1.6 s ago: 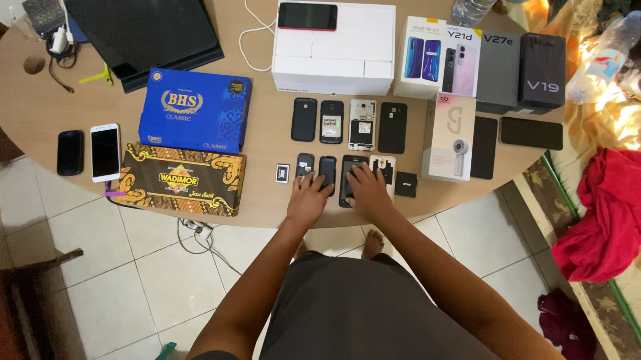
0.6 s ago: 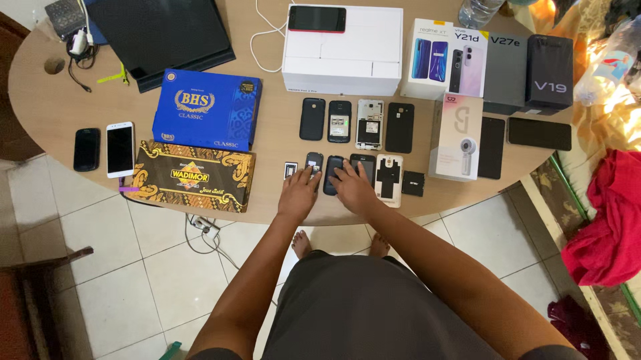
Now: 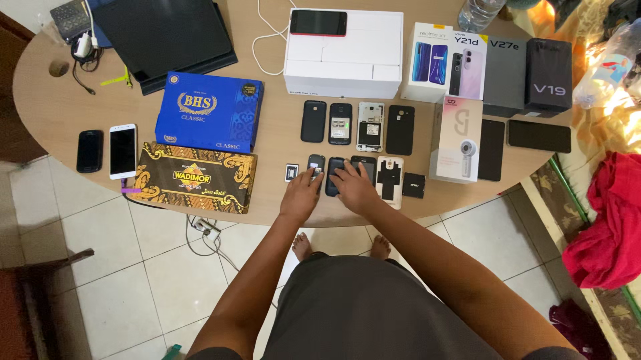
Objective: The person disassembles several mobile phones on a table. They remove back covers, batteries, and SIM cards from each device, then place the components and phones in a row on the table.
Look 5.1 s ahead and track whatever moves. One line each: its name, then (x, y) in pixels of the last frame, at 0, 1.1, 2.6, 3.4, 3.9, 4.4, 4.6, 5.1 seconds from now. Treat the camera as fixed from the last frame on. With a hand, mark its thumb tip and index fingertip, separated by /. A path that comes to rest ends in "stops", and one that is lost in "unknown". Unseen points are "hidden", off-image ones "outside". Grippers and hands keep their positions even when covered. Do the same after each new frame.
left hand: (317, 190)/(322, 172) (313, 184)/(314, 168) (365, 207)/(368, 182) (341, 195)/(339, 177) (341, 195)/(340, 180) (322, 184)/(323, 170) (326, 186)/(326, 173) (306, 181)/(305, 169)
right hand: (341, 196)/(333, 177) (404, 190)/(406, 188) (411, 195)/(415, 195) (368, 209)/(363, 190) (369, 205)/(361, 191) (353, 209)/(347, 188) (346, 205)/(341, 185) (361, 192)/(357, 185)

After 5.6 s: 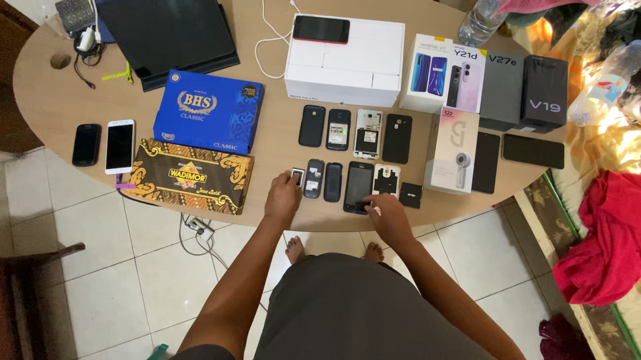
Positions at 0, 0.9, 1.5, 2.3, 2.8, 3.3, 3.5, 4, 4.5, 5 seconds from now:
red smartphone with black screen: (320, 29) (320, 29) (320, 29) (321, 39) (361, 13) (416, 162) (414, 168) (417, 161) (335, 169) (298, 173)
left hand: (297, 186)/(298, 176) (322, 144)/(306, 129) (305, 73)/(289, 58) (299, 61)/(293, 54) (348, 92)/(344, 70) (385, 207)/(371, 173) (390, 210)/(372, 181) (414, 220)/(430, 200) (325, 203)/(309, 165) (306, 200)/(276, 168)
right hand: (367, 209)/(366, 202) (416, 153)/(411, 144) (360, 72)/(366, 63) (348, 36)/(345, 26) outside (438, 117)/(410, 73) (437, 125)/(407, 80) (437, 92)/(364, 97) (350, 160)/(357, 123) (309, 179)/(319, 149)

